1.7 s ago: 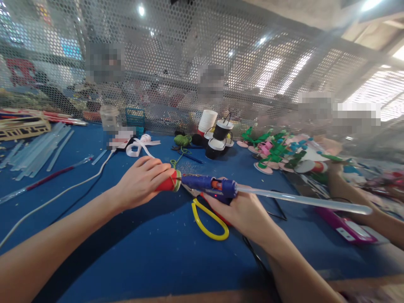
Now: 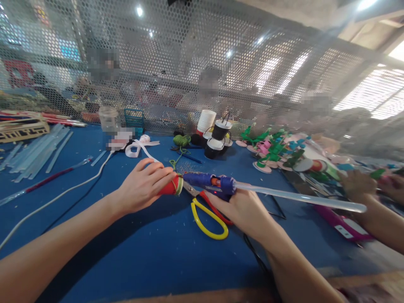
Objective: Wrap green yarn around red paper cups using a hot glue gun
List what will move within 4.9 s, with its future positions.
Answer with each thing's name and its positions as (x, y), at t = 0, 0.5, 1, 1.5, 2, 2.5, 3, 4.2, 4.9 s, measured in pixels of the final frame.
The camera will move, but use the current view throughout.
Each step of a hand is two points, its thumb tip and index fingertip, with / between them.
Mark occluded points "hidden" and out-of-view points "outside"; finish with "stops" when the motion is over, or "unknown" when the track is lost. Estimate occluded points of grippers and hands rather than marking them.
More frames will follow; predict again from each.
red paper cup: (169, 184) (168, 183) (169, 184) (166, 181) (171, 186) (167, 181) (169, 181) (189, 194) (190, 195)
blue hot glue gun: (211, 183) (211, 183) (212, 184) (209, 189) (212, 181) (223, 166) (206, 167) (210, 175) (210, 175)
green yarn strand: (174, 163) (174, 163) (174, 163) (174, 163) (174, 163) (174, 163) (174, 163) (172, 172) (172, 173)
left hand: (162, 189)/(176, 175) (161, 188)/(176, 174) (161, 188)/(175, 174) (165, 188)/(171, 172) (162, 191)/(178, 177) (165, 191)/(172, 172) (171, 195)/(171, 170) (172, 180)/(173, 186) (175, 180)/(168, 189)
right hand: (207, 190)/(213, 197) (206, 191)/(211, 198) (207, 191)/(212, 200) (208, 196)/(212, 204) (208, 190)/(212, 194) (212, 177)/(217, 176) (207, 167)/(212, 175) (188, 181)/(180, 174) (191, 182)/(181, 176)

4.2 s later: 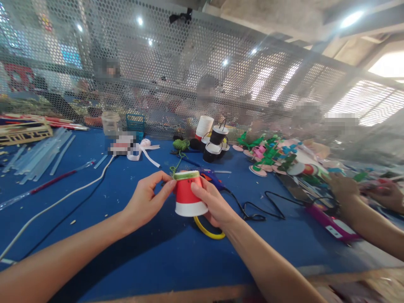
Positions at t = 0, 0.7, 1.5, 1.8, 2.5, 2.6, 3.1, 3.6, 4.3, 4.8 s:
red paper cup: (190, 194) (192, 196) (189, 194) (188, 194) (188, 193) (189, 193) (184, 195) (179, 200) (175, 186) (173, 188)
left hand: (174, 181)/(175, 187) (177, 181)/(171, 190) (178, 179)/(169, 188) (177, 180)/(169, 189) (176, 178)/(167, 188) (177, 178)/(167, 189) (179, 178)/(173, 180) (177, 181)/(173, 179) (178, 201)/(176, 174) (172, 202)/(174, 177)
right hand: (189, 183)/(182, 176) (192, 183)/(182, 178) (195, 179)/(187, 172) (184, 190)/(185, 175) (188, 186)/(183, 175) (189, 185)/(183, 175) (189, 187)/(185, 173) (184, 186)/(184, 181) (183, 184)/(184, 178) (208, 168)/(212, 175)

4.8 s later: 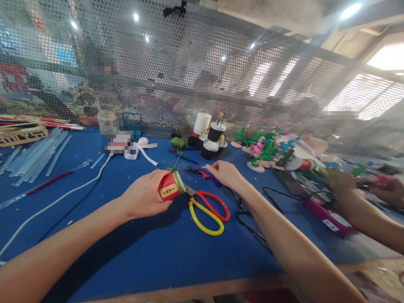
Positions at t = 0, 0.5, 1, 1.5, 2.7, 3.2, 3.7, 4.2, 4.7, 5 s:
red paper cup: (170, 186) (170, 188) (163, 188) (163, 192) (163, 192) (164, 192) (163, 192) (165, 192) stops
blue hot glue gun: (205, 173) (204, 165) (210, 180) (201, 187) (199, 195) (201, 193) (200, 195) (203, 188) stops
left hand: (169, 200)/(171, 175) (165, 198)/(172, 177) (158, 198)/(165, 180) (155, 201)/(165, 185) (156, 201)/(166, 186) (157, 200)/(167, 186) (158, 199)/(167, 184) (157, 198)/(167, 184) (158, 197)/(170, 181) (159, 199)/(172, 181)
right hand: (205, 166)/(210, 172) (207, 169)/(208, 173) (199, 191)/(208, 198) (197, 195)/(198, 198) (200, 202)/(203, 209) (201, 200)/(203, 206) (202, 201)/(203, 208) (203, 197)/(207, 204) stops

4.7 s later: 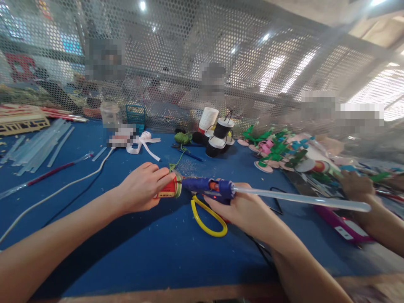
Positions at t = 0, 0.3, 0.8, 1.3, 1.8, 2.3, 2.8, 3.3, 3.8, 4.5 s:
blue hot glue gun: (210, 187) (211, 185) (211, 189) (211, 191) (210, 190) (211, 192) (211, 196) (211, 193) (211, 190) (212, 187)
right hand: (208, 195)/(209, 203) (208, 194)/(209, 201) (211, 197)/(216, 206) (213, 199)/(215, 208) (211, 199)/(215, 207) (212, 201)/(213, 210) (212, 204)/(210, 210) (212, 202)/(212, 210) (213, 199)/(214, 206) (214, 198)/(214, 204)

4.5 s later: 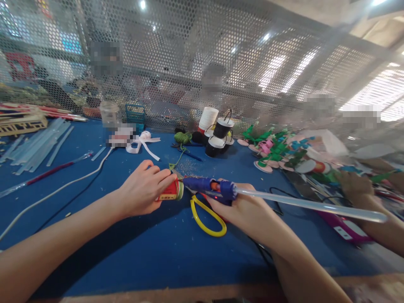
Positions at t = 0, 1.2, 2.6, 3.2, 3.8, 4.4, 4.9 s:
red paper cup: (170, 190) (167, 179) (182, 196) (183, 197) (182, 201) (182, 205) (182, 207)
blue hot glue gun: (211, 187) (208, 163) (208, 170) stops
left hand: (160, 194)/(173, 177) (164, 190)/(169, 169) (172, 182)/(171, 185) (174, 182)/(169, 187) (174, 182)/(168, 185) (177, 181)/(166, 185) (177, 183)/(174, 179)
right hand: (213, 197)/(213, 204) (208, 164)/(215, 173) (182, 192)/(182, 173) (182, 193)/(182, 174) (183, 197)/(180, 175) (187, 201)/(179, 177) (189, 204)/(181, 180)

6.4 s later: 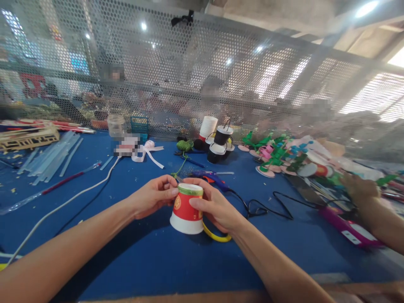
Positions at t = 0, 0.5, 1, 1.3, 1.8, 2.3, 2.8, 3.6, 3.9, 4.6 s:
red paper cup: (187, 209) (179, 200) (182, 192) (177, 193) (173, 198) (169, 194) (169, 195) stops
blue hot glue gun: (211, 178) (211, 178) (211, 178) (211, 178) (207, 177) (210, 173) (211, 186) (208, 190) stops
left hand: (183, 190)/(175, 188) (179, 182)/(175, 185) (189, 208)/(185, 180) (176, 206)/(180, 184) (167, 210)/(177, 190) (163, 207)/(172, 186) (162, 206)/(174, 188) stops
right hand: (189, 202)/(186, 183) (184, 198)/(186, 180) (184, 193)/(188, 179) (189, 189)/(192, 176) (213, 183)/(212, 183) (208, 187)/(209, 184) (205, 199)/(212, 203) (207, 200)/(202, 199) stops

